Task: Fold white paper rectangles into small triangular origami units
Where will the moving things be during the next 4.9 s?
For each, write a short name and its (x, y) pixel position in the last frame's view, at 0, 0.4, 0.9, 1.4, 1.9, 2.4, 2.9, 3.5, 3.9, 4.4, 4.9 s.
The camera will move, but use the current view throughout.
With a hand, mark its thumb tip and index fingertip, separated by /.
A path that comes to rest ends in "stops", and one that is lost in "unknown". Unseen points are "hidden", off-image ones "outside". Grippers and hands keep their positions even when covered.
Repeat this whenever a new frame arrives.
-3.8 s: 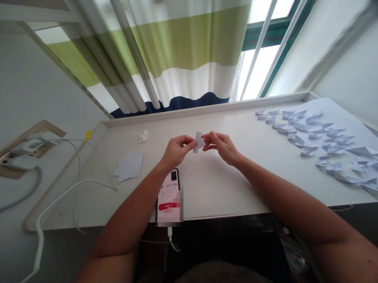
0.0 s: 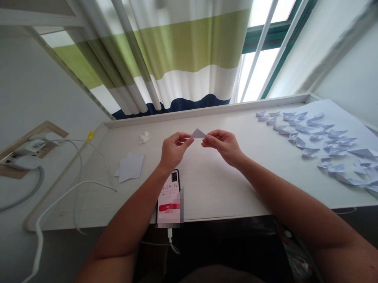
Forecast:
small folded white origami paper: (198, 134) (199, 136) (198, 135) (200, 136) (198, 141) (203, 139) (202, 143) (197, 144) (196, 142) (198, 146) (202, 149)
left hand: (195, 139)/(191, 138) (196, 141)/(193, 140) (196, 138)/(191, 138) (195, 143)/(196, 144) (201, 147)/(199, 138) (203, 144)/(202, 138) (197, 148)/(203, 138) (200, 145)/(199, 139) (203, 145)/(193, 133) (208, 151)/(202, 146) (207, 147)/(203, 148)
right hand: (206, 136)/(207, 138) (206, 136)/(207, 137) (205, 137)/(206, 140) (205, 138)/(209, 139) (202, 140)/(205, 141) (201, 143)/(204, 136) (200, 145)/(203, 139) (201, 145)/(196, 144) (198, 144)/(200, 143) (198, 145)/(200, 147) (200, 143)/(201, 146)

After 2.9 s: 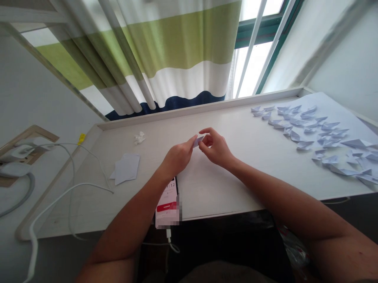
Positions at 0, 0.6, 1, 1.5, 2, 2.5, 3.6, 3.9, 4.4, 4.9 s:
left hand: (193, 147)/(198, 137) (196, 143)/(194, 137) (198, 143)/(189, 132) (204, 149)/(198, 144) (202, 145)/(198, 146) (200, 145)/(196, 147) (197, 146)/(189, 145) (196, 146)/(190, 139) stops
right hand: (196, 143)/(198, 137) (196, 144)/(191, 143) (193, 143)/(195, 141) (193, 144)/(196, 146) (195, 142)/(197, 144) (195, 141)/(196, 143) (194, 143)/(196, 141) (193, 145)/(194, 140) (193, 149)/(192, 144) (194, 149)/(192, 145)

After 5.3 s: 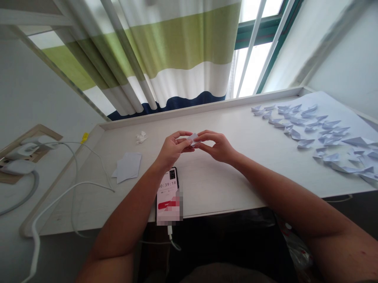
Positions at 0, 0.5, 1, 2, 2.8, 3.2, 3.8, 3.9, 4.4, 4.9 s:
right hand: (194, 146)/(193, 144) (198, 138)/(196, 137) (197, 138)/(198, 135) (196, 140)/(192, 139) (198, 142)/(194, 143) (197, 141)/(199, 141) (197, 140)/(201, 133) (196, 140)/(199, 135) (196, 138)/(199, 137) (196, 140)/(191, 136)

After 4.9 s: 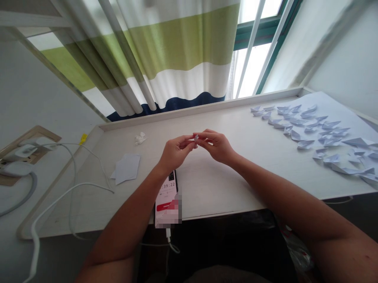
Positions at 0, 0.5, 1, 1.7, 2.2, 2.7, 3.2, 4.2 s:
left hand: (199, 145)/(198, 136) (199, 148)/(197, 139) (197, 141)/(196, 135) (201, 144)/(193, 130) (203, 148)/(200, 141) (199, 139)/(196, 139) (194, 135)/(192, 136) (200, 144)/(195, 138)
right hand: (194, 141)/(190, 138) (194, 143)/(188, 140) (197, 141)/(190, 135) (193, 141)/(195, 141) (192, 143)/(196, 146) (197, 138)/(198, 141) (201, 130)/(202, 134) (196, 143)/(199, 136)

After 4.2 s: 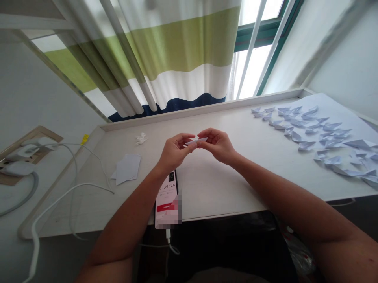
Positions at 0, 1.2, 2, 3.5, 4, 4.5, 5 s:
small folded white origami paper: (197, 141) (311, 143) (335, 87) hidden hidden hidden hidden
white rectangular paper sheet: (128, 168) (128, 168) (128, 168) (125, 170) (125, 171) (120, 166) (193, 133)
left hand: (201, 145)/(196, 139) (318, 149)/(303, 138) (330, 96)/(324, 92) (108, 180)/(116, 172) (115, 181)/(122, 180) (105, 168)/(110, 165) (187, 134)/(183, 132)
right hand: (196, 144)/(199, 137) (316, 141)/(302, 136) (332, 89)/(342, 87) (127, 190)/(122, 179) (127, 179)/(131, 180) (115, 158)/(115, 162) (191, 130)/(198, 131)

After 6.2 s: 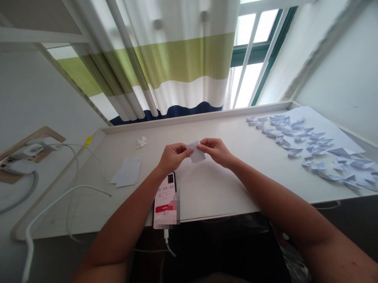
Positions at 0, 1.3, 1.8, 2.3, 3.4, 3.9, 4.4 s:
left hand: (195, 150)/(191, 154) (196, 148)/(192, 157) (197, 149)/(193, 158) (195, 148)/(192, 158) (196, 147)/(193, 155) (194, 148)/(194, 144) (190, 149)/(194, 150)
right hand: (196, 145)/(197, 149) (196, 141)/(199, 156) (196, 141)/(204, 157) (196, 141)/(202, 158) (196, 140)/(201, 157) (200, 143)/(199, 144) (196, 145)/(198, 149)

